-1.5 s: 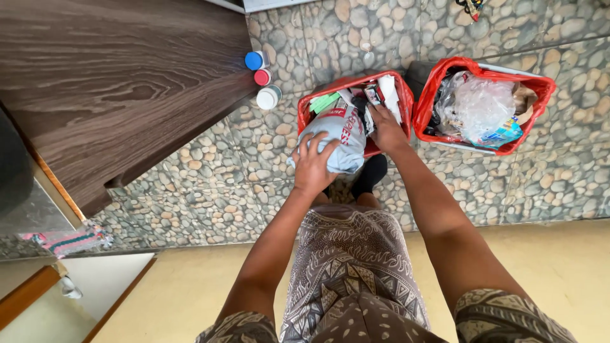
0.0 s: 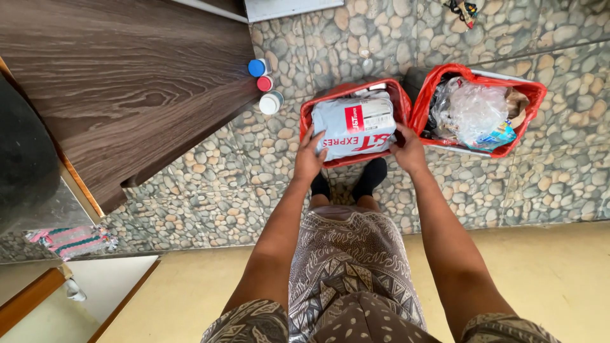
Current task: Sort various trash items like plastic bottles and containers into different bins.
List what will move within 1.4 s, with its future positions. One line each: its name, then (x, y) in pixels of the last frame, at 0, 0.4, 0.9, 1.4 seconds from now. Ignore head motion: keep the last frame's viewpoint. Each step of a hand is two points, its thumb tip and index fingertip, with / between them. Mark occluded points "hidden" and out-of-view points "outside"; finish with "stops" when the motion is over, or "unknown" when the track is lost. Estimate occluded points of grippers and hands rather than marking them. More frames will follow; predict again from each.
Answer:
left hand: (327, 149)/(323, 130) (334, 150)/(330, 124) (343, 159)/(347, 133) (371, 131)/(365, 129)
right hand: (389, 142)/(394, 122) (350, 155)/(365, 119) (351, 139)/(348, 117) (456, 167)/(454, 166)

